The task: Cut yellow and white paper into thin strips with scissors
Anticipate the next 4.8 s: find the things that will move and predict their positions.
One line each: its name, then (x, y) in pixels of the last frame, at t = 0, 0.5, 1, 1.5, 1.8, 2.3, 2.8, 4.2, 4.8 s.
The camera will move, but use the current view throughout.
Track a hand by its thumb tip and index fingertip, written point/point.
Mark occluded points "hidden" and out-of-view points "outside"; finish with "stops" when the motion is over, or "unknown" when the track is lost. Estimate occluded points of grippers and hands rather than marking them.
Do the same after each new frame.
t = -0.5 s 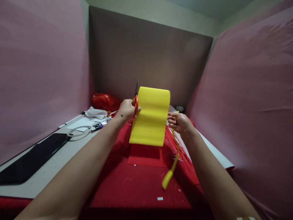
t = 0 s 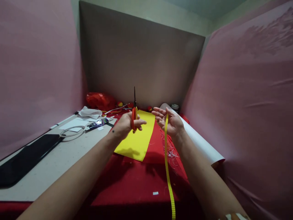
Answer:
red-handled scissors: (135, 111) (146, 123) (143, 127) (143, 127) (141, 125) (151, 122) (147, 127) (147, 129) (145, 127)
long yellow paper strip: (167, 166) (153, 160) (142, 160) (133, 158) (130, 153) (155, 122) (155, 122) (154, 123) (153, 124)
left hand: (145, 121)/(141, 120) (158, 134)/(152, 132) (148, 137)/(145, 132) (145, 140)/(142, 134) (141, 136)/(139, 132) (145, 133)/(143, 129) (143, 135)/(140, 134) (145, 134)/(140, 135) (140, 137)/(139, 138)
right hand: (165, 108)/(156, 108) (163, 107)/(155, 106) (153, 117)/(151, 113) (158, 118)/(157, 118) (159, 120)/(162, 120) (159, 120)/(162, 120) (158, 120)/(160, 119) (156, 122)/(158, 121) (156, 122)/(158, 122)

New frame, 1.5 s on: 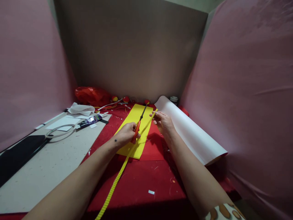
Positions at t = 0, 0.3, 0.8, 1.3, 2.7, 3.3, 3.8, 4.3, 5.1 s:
red-handled scissors: (139, 123) (136, 120) (147, 117) (144, 123) (143, 124) (141, 123) (144, 124) (144, 125) (135, 117)
long yellow paper strip: (128, 156) (125, 151) (152, 116) (152, 116) (151, 118) (149, 119) (151, 118) (150, 120) (146, 120)
left hand: (141, 136)/(138, 131) (137, 132)/(134, 128) (141, 129)/(139, 125) (139, 131)/(136, 130) (142, 130)/(136, 132) (136, 134)/(135, 135) (138, 135)/(137, 134) (140, 135)/(137, 140) (137, 128)/(136, 124)
right hand: (155, 113)/(154, 113) (156, 114)/(159, 114) (157, 114)/(160, 114) (155, 115)/(157, 114) (153, 117)/(155, 115) (152, 117)/(155, 116) (152, 118)/(153, 117) (152, 118)/(153, 117) (159, 112)/(159, 112)

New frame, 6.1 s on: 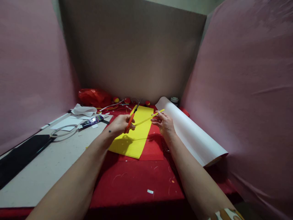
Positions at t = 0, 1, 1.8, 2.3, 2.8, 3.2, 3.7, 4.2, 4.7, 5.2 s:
red-handled scissors: (132, 116) (132, 114) (127, 113) (129, 114) (127, 113) (128, 113) (127, 114) (123, 112) (121, 112) (119, 111)
long yellow paper strip: (145, 120) (143, 121) (142, 121) (143, 121) (142, 122) (142, 121) (141, 121) (139, 119) (139, 118) (141, 117)
left hand: (135, 128)/(134, 123) (135, 127)/(135, 121) (132, 125)/(131, 120) (134, 125)/(133, 120) (134, 123)/(132, 119) (133, 125)/(133, 119) (132, 124)/(131, 119) (129, 122)/(127, 118) (126, 121)/(124, 118) (127, 120)/(124, 116)
right hand: (158, 113)/(157, 112) (149, 118)/(149, 119) (153, 116)/(153, 116) (149, 119)/(149, 119) (149, 119)/(150, 119) (149, 118)/(149, 119) (151, 117)/(152, 117) (152, 116)/(152, 116) (159, 113)/(159, 111) (162, 112)/(162, 111)

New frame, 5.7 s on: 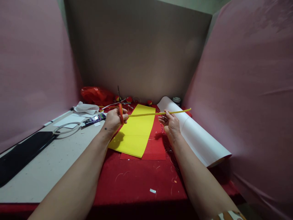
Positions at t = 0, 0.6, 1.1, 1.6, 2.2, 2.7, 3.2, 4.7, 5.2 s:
red-handled scissors: (120, 107) (122, 108) (138, 115) (137, 126) (138, 128) (139, 127) (139, 128) (133, 108) (129, 104)
long yellow paper strip: (144, 114) (147, 113) (151, 118) (155, 117) (155, 116) (155, 117) (155, 117) (147, 116) (147, 109)
left hand: (131, 115)/(127, 112) (134, 115)/(131, 111) (143, 126)/(140, 122) (132, 136)/(133, 135) (131, 137)/(132, 136) (134, 135)/(133, 136) (133, 136)/(133, 137) (141, 121)/(138, 115) (137, 115)/(137, 110)
right hand: (166, 112)/(166, 111) (154, 116)/(154, 116) (145, 121)/(146, 121) (150, 119)/(152, 118) (150, 121)/(154, 117) (150, 121)/(155, 116) (150, 120)/(155, 117) (158, 114)/(158, 111) (156, 113)/(152, 112)

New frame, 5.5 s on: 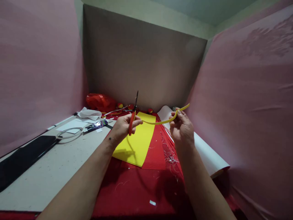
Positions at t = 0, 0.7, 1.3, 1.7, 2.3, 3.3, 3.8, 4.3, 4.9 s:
red-handled scissors: (134, 114) (138, 117) (145, 125) (146, 131) stops
long yellow paper strip: (158, 123) (151, 124) (153, 126) (158, 124) (158, 125) (158, 126) stops
left hand: (141, 122)/(140, 120) (138, 126)/(135, 126) (139, 132)/(137, 130) (142, 137)/(138, 137) (140, 138)/(138, 136) (137, 139)/(137, 137) (138, 141)/(138, 140) unknown
right hand: (178, 112)/(178, 111) (166, 122)/(168, 122) (162, 124)/(163, 123) (160, 124)/(162, 125) (159, 124)/(162, 125) (159, 125)/(162, 126) (158, 125)/(161, 127) (157, 126)/(159, 126) (160, 126)/(162, 126)

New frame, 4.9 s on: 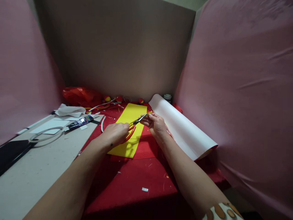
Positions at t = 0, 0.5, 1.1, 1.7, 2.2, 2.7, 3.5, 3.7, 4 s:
red-handled scissors: (134, 124) (134, 124) (134, 124) (134, 125) (126, 116) (128, 115) (129, 125) stops
long yellow paper strip: (145, 117) (144, 117) (142, 120) (141, 120) (137, 122) (137, 122) (144, 117) stops
left hand: (126, 132)/(125, 132) (126, 134)/(127, 132) (125, 135)/(127, 133) (125, 137)/(126, 139) (133, 125)/(130, 127) (134, 126)/(131, 122) (123, 130)/(121, 130) stops
right hand: (148, 115)/(151, 115) (146, 115)/(148, 115) (144, 116)/(146, 117) (141, 118)/(144, 118) (146, 116)/(149, 116) (138, 121)/(140, 121) (144, 117)/(146, 117) stops

